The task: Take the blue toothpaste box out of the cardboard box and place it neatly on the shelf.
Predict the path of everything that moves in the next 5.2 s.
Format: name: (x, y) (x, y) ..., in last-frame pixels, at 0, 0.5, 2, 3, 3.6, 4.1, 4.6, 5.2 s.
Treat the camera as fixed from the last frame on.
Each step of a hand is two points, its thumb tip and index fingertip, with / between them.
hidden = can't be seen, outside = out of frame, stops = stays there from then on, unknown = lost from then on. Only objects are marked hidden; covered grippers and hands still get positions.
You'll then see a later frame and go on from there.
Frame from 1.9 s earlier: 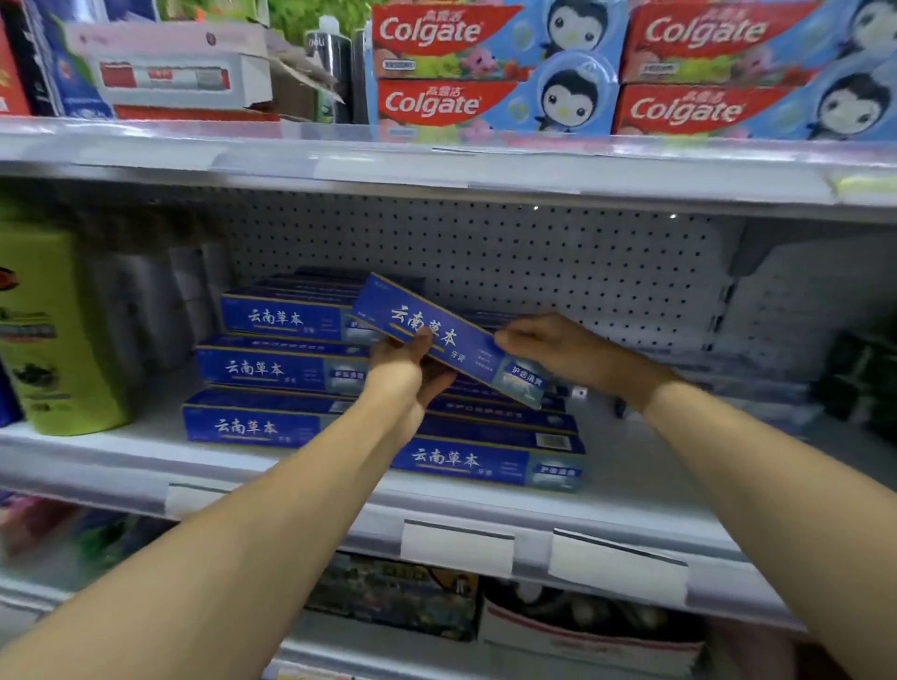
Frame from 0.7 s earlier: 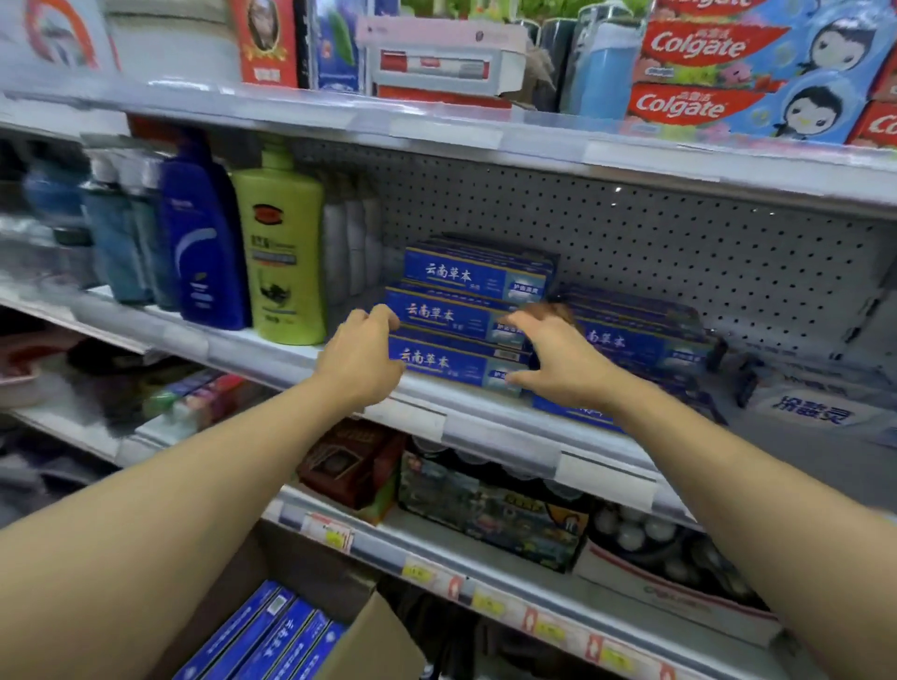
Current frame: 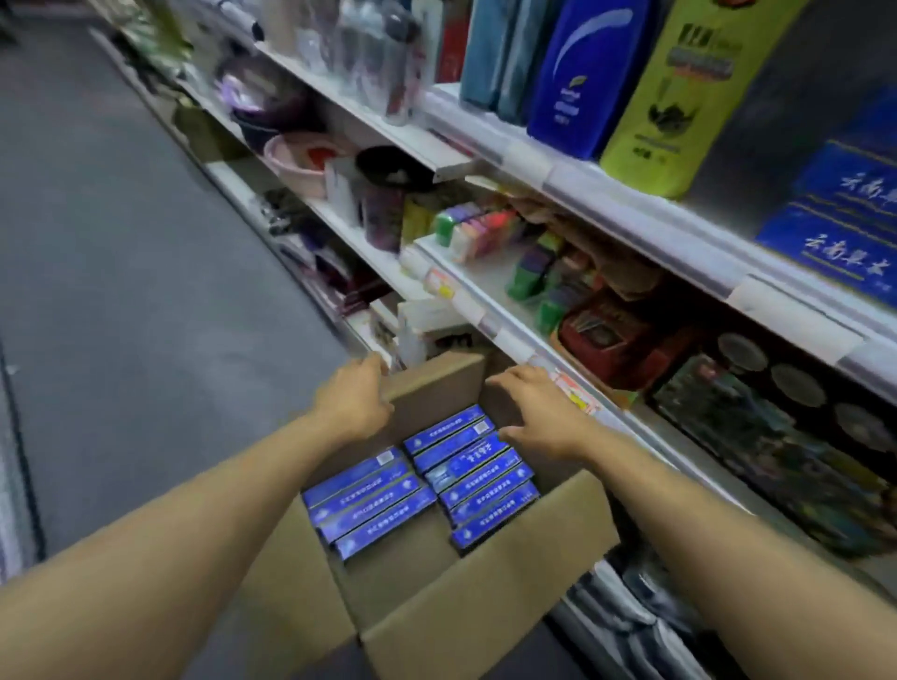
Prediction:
blue toothpaste box: (385, 523) (385, 523) (433, 469) (464, 458) (497, 414) (633, 384) outside outside
blue toothpaste box: (371, 508) (371, 508) (371, 508) (397, 513) (409, 447) (463, 409) (742, 382) outside
left hand: (386, 406)/(381, 371) (376, 508)/(366, 483) (432, 485)/(428, 477) (394, 515)/(380, 508) (403, 438)/(407, 445) (460, 386)/(454, 394) (713, 346)/(703, 353) outside
right hand: (493, 433)/(485, 375) (456, 475)/(444, 438) (435, 458)/(434, 458) (469, 444)/(464, 443) (504, 398)/(491, 399) (644, 361)/(621, 359) outside outside

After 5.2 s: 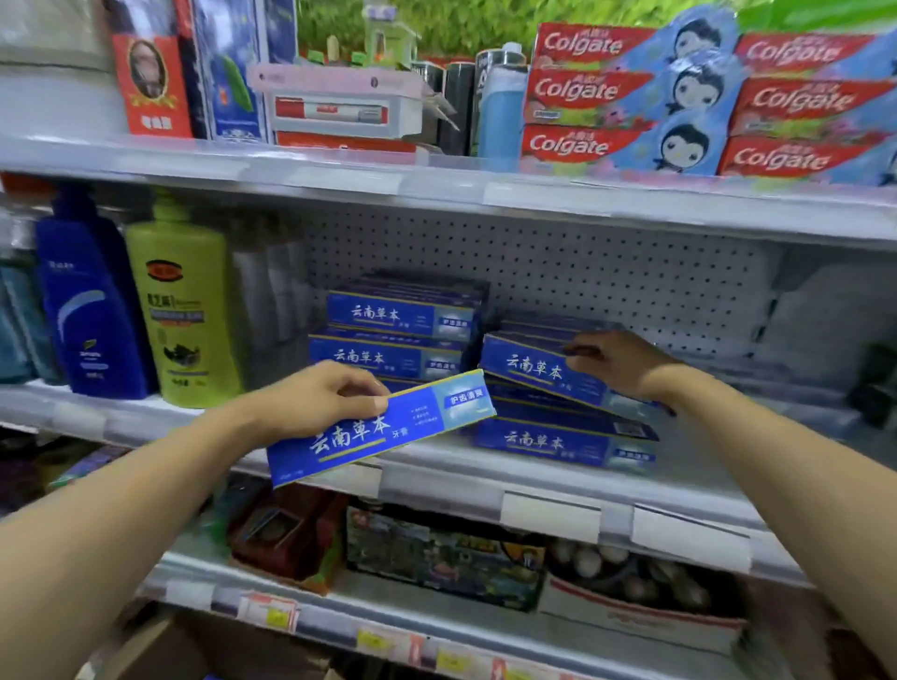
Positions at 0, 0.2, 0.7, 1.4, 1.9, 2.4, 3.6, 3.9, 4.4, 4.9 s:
blue toothpaste box: (383, 426) (416, 398) (544, 382) (564, 391) stops
left hand: (386, 407)/(394, 410) (427, 380)/(427, 382) (556, 367)/(556, 360) (518, 377)/(529, 334) (284, 465)/(299, 404) outside outside outside outside outside
right hand: (566, 360)/(563, 351) (558, 368)/(549, 351) (671, 369)/(658, 345) (673, 425)/(666, 376) (457, 488)/(460, 408) outside/(149, 613) outside outside outside outside

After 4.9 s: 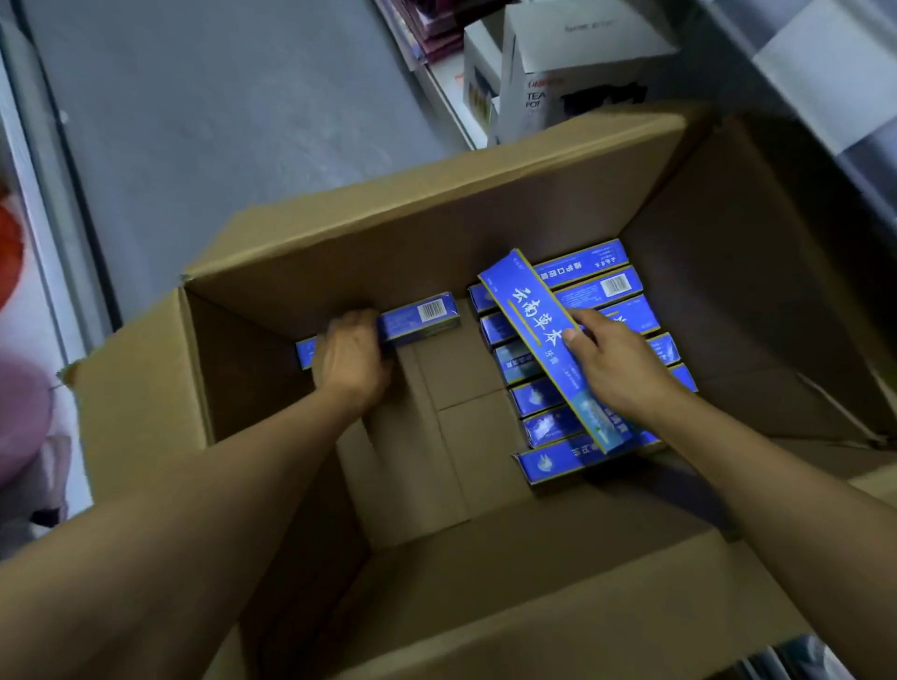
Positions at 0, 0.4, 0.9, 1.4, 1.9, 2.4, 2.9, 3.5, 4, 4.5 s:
blue toothpaste box: (555, 351) (574, 351) (604, 360) outside hidden hidden hidden hidden hidden hidden
blue toothpaste box with green end: (380, 329) (384, 344) (398, 370) (380, 334) hidden hidden hidden hidden hidden hidden
left hand: (389, 358)/(377, 316) (386, 354)/(375, 327) (400, 343)/(402, 347) (385, 271)/(395, 305) unknown
right hand: (564, 324)/(558, 312) (580, 326)/(572, 312) (613, 324)/(603, 302) outside/(881, 281) unknown

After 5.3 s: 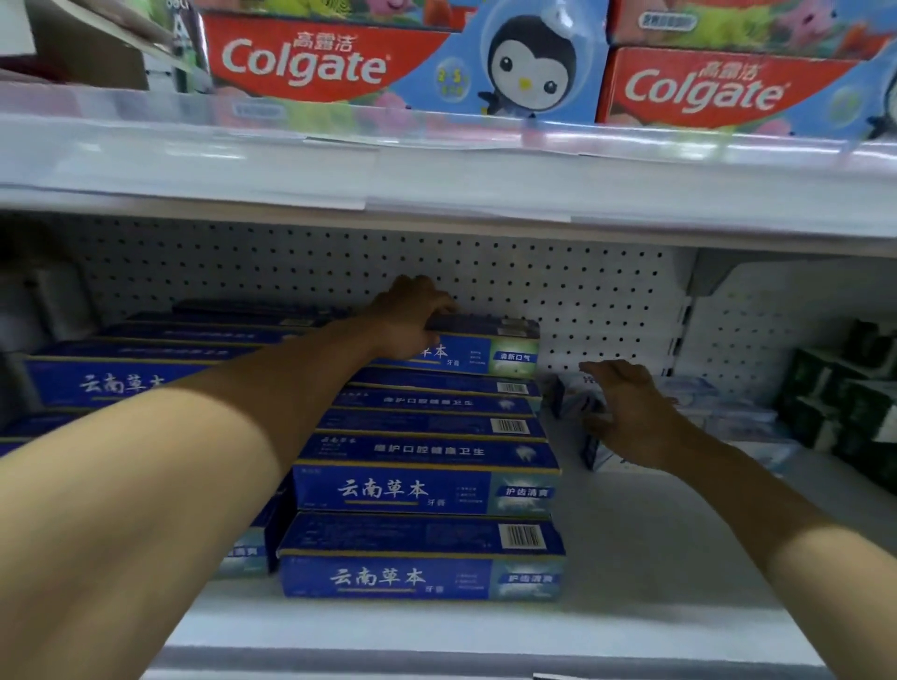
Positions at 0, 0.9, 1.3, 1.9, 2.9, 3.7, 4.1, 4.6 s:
left hand: (439, 335)/(457, 304) (186, 492)/(217, 409) outside unknown
right hand: (583, 417)/(581, 360) (432, 512)/(443, 411) outside outside outside outside outside outside

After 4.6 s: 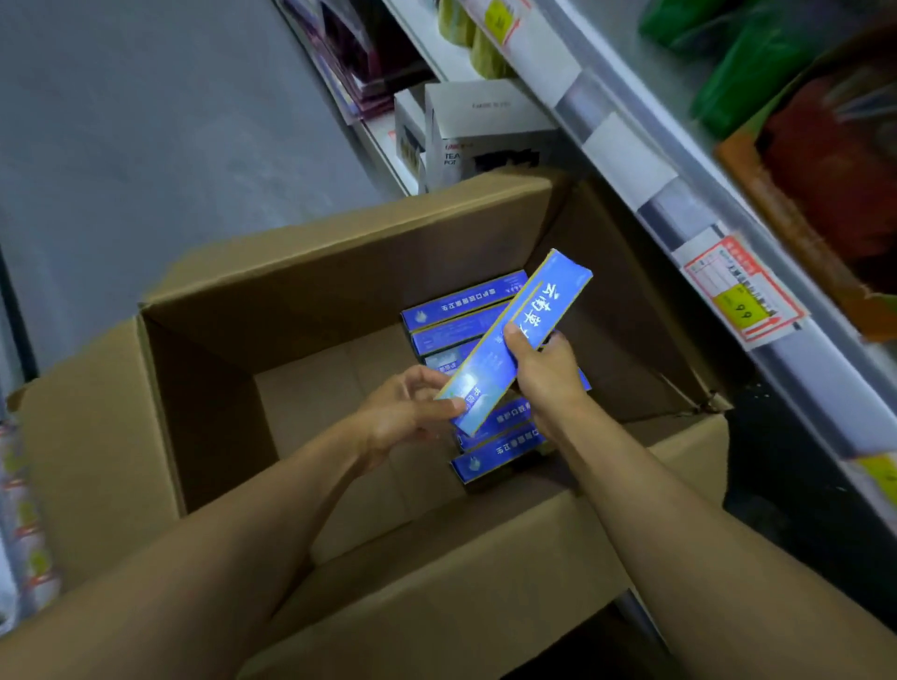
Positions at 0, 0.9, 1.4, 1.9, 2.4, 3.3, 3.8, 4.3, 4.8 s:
blue toothpaste box: (514, 342) (561, 338) (552, 343) (543, 326) hidden hidden hidden hidden hidden
blue toothpaste box: (505, 421) (502, 405) (472, 409) (420, 380) (398, 273) hidden hidden hidden hidden
left hand: (470, 407)/(457, 388) (454, 420)/(452, 395) (459, 410)/(437, 410) (393, 357)/(369, 381) (366, 199)/(307, 252) unknown
right hand: (501, 322)/(511, 334) (555, 323)/(560, 304) (543, 328)/(548, 310) (536, 295)/(550, 293) unknown

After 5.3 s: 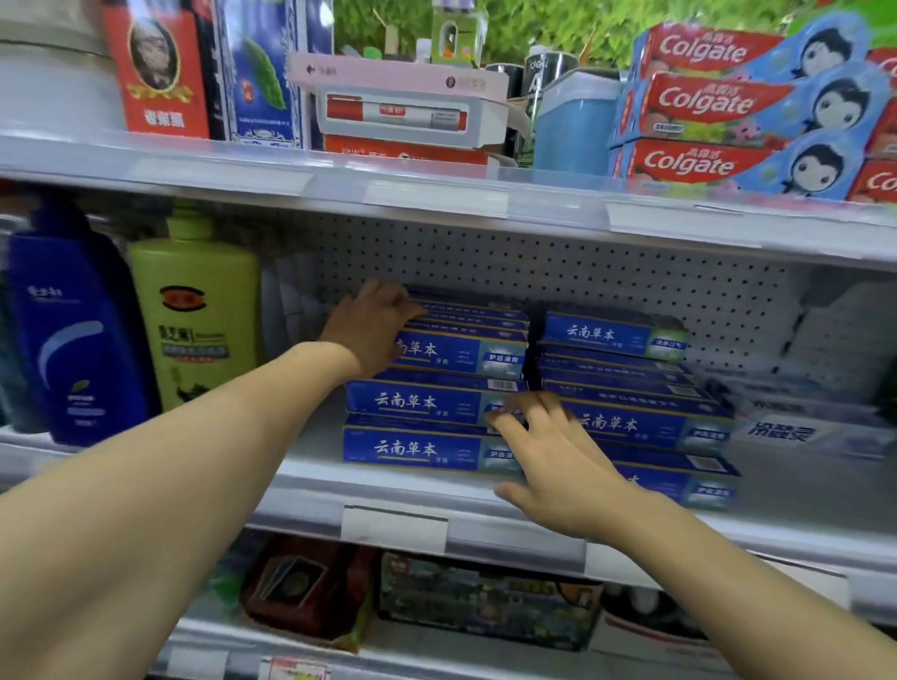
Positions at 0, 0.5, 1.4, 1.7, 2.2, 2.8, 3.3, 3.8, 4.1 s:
left hand: (405, 342)/(425, 300) (277, 445)/(295, 374) outside outside outside outside outside outside outside
right hand: (484, 476)/(479, 405) (344, 613)/(336, 507) outside outside outside outside outside outside outside

